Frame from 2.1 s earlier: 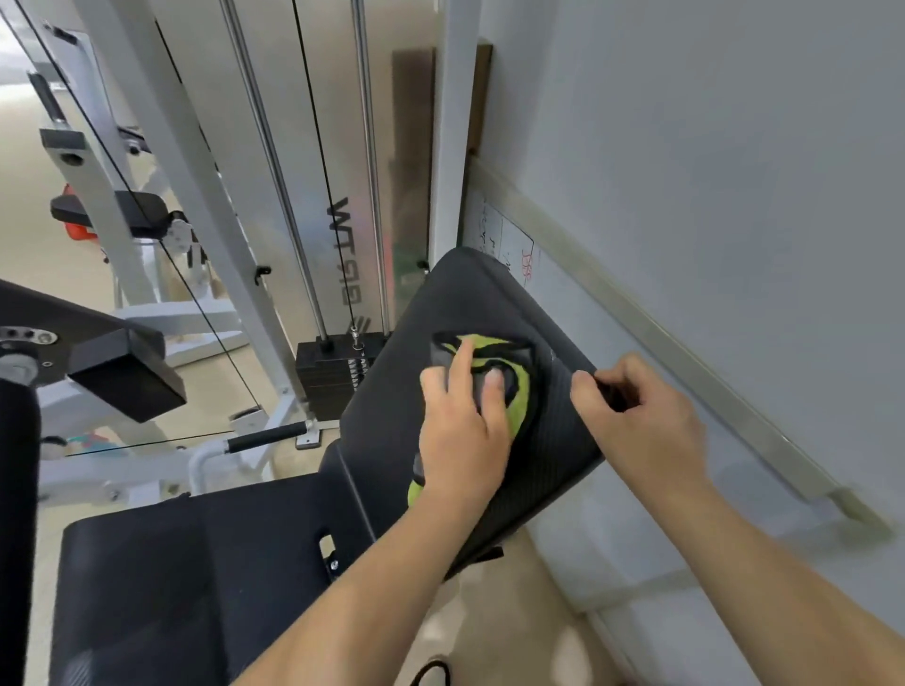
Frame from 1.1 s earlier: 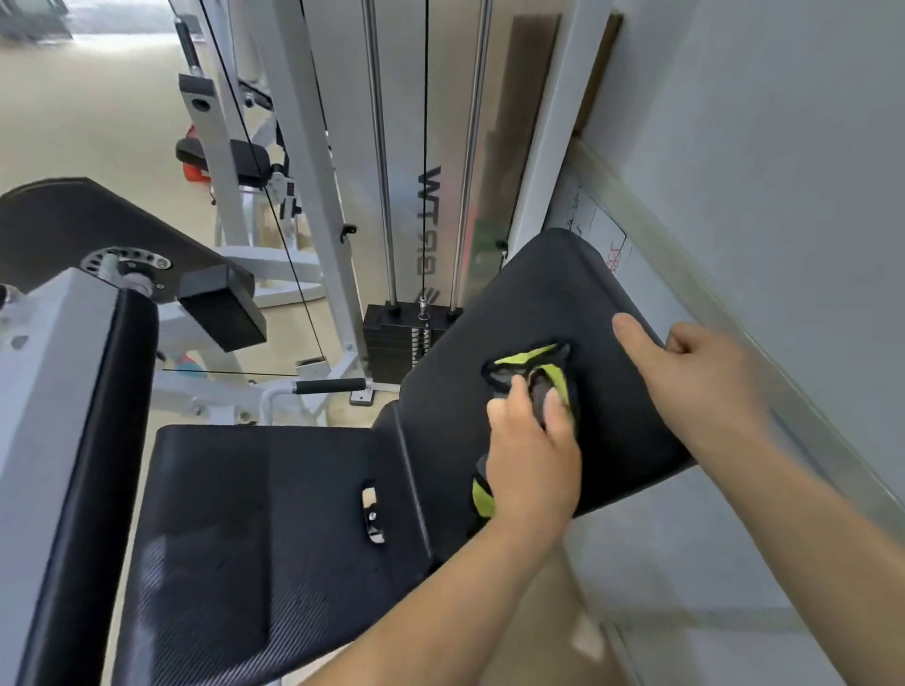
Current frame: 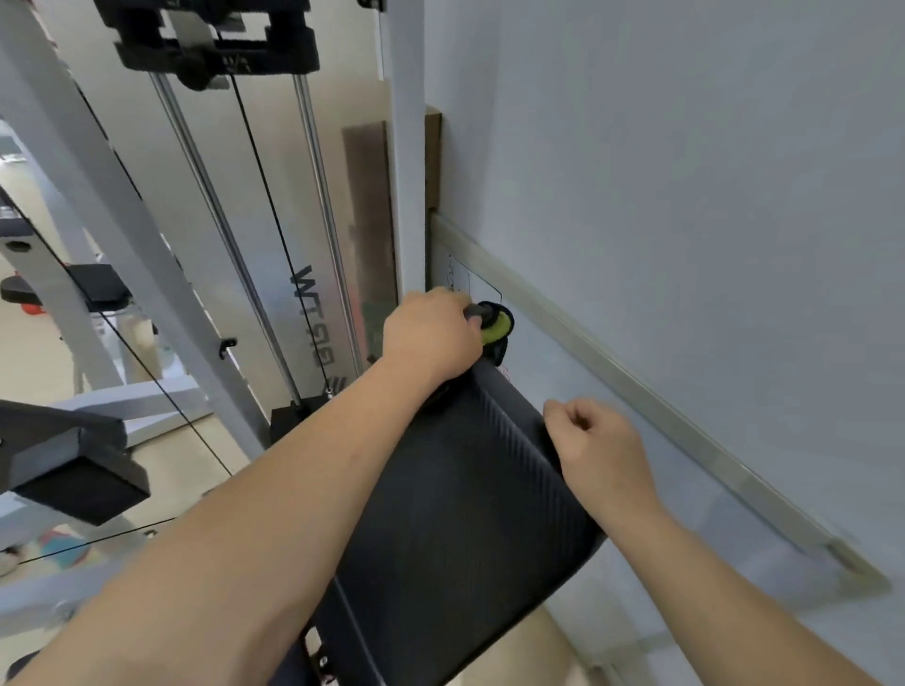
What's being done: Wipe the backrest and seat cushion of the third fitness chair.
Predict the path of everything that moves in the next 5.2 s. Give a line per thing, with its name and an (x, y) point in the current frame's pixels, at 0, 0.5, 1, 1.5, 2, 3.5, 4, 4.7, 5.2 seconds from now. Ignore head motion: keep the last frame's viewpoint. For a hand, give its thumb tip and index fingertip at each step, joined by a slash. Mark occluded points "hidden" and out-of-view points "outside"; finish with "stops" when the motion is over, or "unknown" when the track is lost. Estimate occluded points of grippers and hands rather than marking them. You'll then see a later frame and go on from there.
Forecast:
gray and green towel: (486, 330) (534, 388) (489, 609) (549, 572) outside (309, 518) (333, 482) (310, 513) outside
left hand: (469, 309)/(461, 315) (537, 359)/(517, 360) (511, 661)/(530, 644) (548, 600)/(593, 573) outside (317, 458)/(319, 487) (330, 449)/(337, 476) (315, 518)/(317, 507) outside
right hand: (552, 403)/(570, 445) (615, 481)/(601, 517) (652, 633)/(638, 630) (635, 639)/(601, 640) outside (389, 344)/(423, 344) (387, 344)/(421, 343) (312, 501)/(324, 494) (296, 573)/(302, 528)

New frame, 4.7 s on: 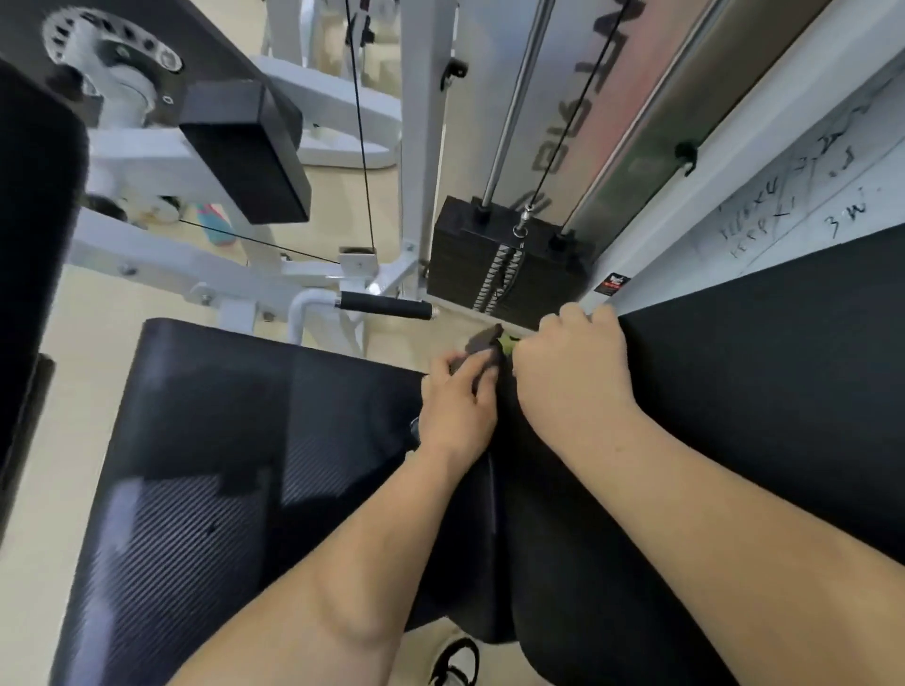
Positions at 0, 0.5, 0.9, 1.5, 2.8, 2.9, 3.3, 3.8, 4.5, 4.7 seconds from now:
gray and green towel: (484, 356) (477, 622) (463, 485) (431, 378) (424, 418) (427, 416) (461, 509) (444, 601) (336, 519) (345, 492)
left hand: (491, 368)/(492, 353) (488, 650)/(486, 644) (491, 522)/(471, 477) (428, 403)/(427, 389) (428, 377)/(434, 383) (435, 371)/(444, 375) (485, 539)/(476, 510) (428, 599)/(414, 579) (363, 566)/(342, 529) (369, 537)/(355, 493)
right hand: (523, 357)/(534, 354) (465, 436)/(486, 379) (473, 415)/(491, 387) (471, 364)/(487, 360) (488, 351)/(511, 358) (495, 358)/(503, 366) (479, 489)/(482, 473) (469, 596)/(469, 586) (432, 551)/(429, 541) (431, 548)/(429, 534)

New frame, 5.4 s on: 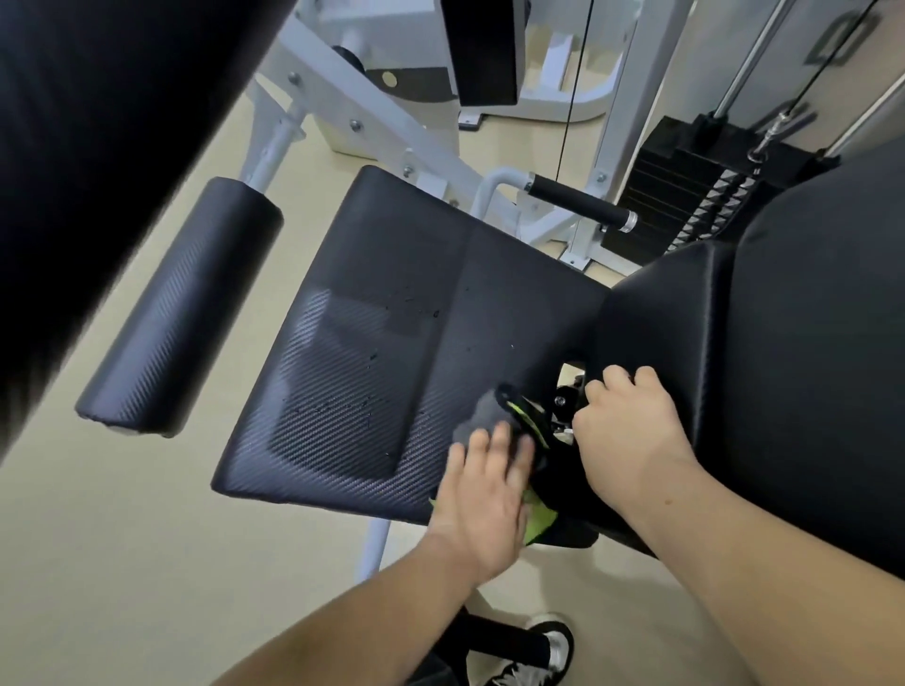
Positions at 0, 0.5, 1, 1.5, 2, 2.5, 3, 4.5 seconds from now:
gray and green towel: (502, 441) (449, 429) (412, 455) (453, 461) (542, 417) (538, 346) (475, 330) (416, 165)
left hand: (531, 491)/(521, 426) (456, 470)/(456, 426) (412, 505)/(415, 454) (445, 515)/(457, 458) (549, 470)/(556, 446) (523, 387)/(545, 347) (479, 370)/(479, 323) (422, 178)/(421, 165)
right hand: (602, 439)/(597, 424) (591, 428)/(598, 405) (601, 428)/(594, 403) (581, 432)/(582, 408) (600, 312)/(600, 307) (628, 295)/(639, 287) (605, 301)/(617, 294) (531, 280)/(545, 246)

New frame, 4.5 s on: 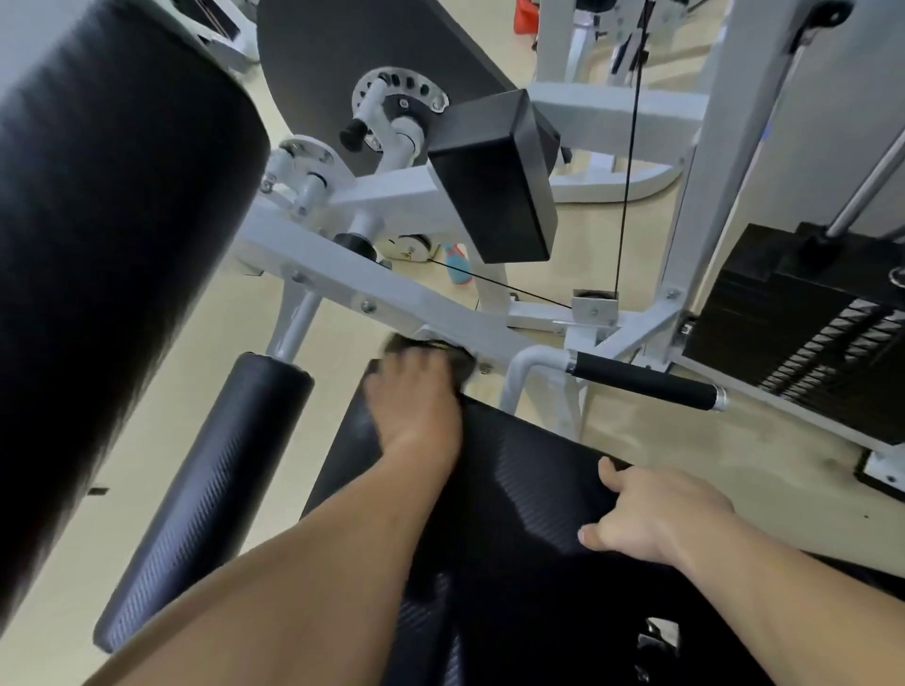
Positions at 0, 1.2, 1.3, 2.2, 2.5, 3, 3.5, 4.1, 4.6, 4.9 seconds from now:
gray and green towel: (427, 359) (652, 544) (659, 535) outside outside outside outside outside outside (270, 562)
left hand: (434, 377)/(435, 355) (692, 495)/(701, 475) (658, 498)/(685, 469) outside outside outside outside outside outside/(212, 633) (253, 568)/(280, 522)

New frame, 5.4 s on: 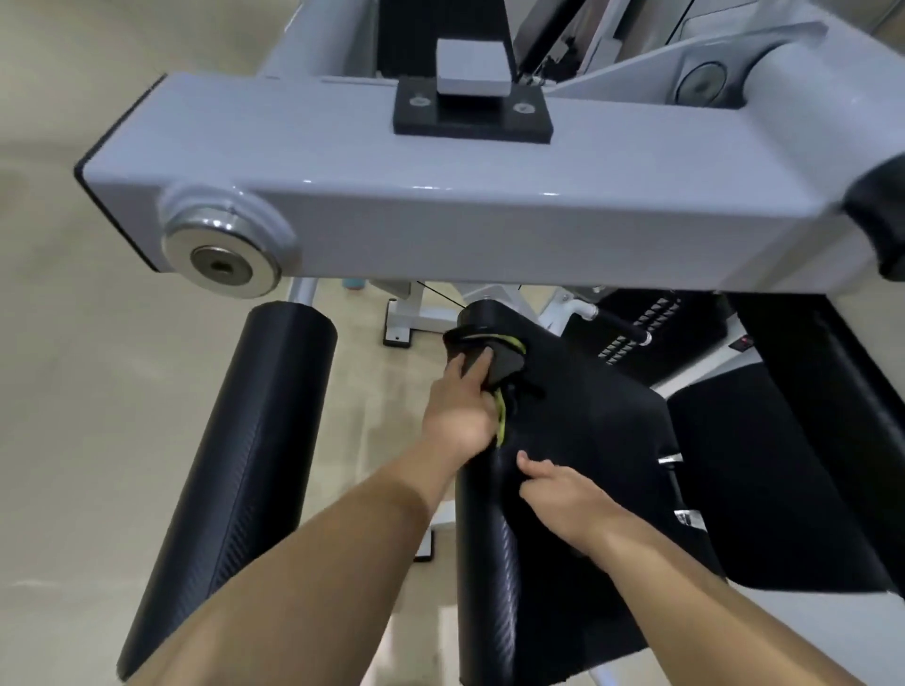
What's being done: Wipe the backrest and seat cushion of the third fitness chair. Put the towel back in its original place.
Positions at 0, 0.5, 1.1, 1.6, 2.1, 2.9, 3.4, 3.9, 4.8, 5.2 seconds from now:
gray and green towel: (491, 368) (492, 520) (485, 343) outside hidden outside outside outside outside (262, 55)
left hand: (480, 390)/(481, 352) (476, 513)/(463, 454) (473, 360)/(478, 316) outside/(508, 668) unknown
right hand: (527, 485)/(511, 450) (539, 549)/(536, 500) (503, 517)/(526, 451) outside/(570, 661) outside outside outside outside outside (287, 76)/(280, 81)

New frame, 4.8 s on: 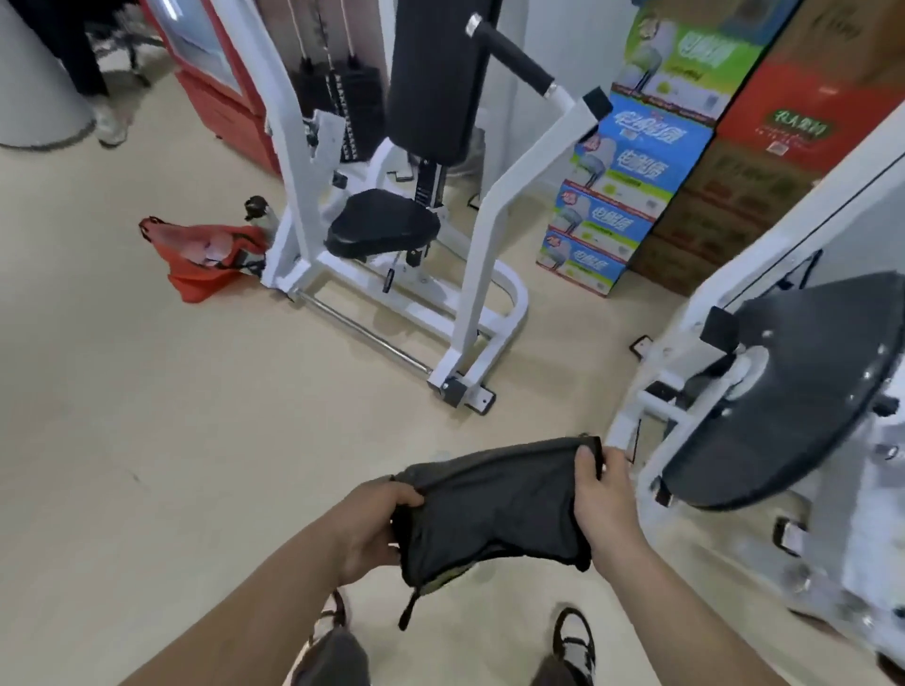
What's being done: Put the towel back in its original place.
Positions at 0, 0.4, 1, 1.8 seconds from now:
gray and green towel: (495, 509) (439, 499) (437, 505) (450, 508)
left hand: (417, 506)/(428, 494) (398, 463)/(400, 459) (438, 475)/(440, 473) (439, 543)/(443, 520)
right hand: (588, 445)/(584, 448) (505, 488)/(501, 500) (466, 501)/(467, 512) (471, 498)/(474, 497)

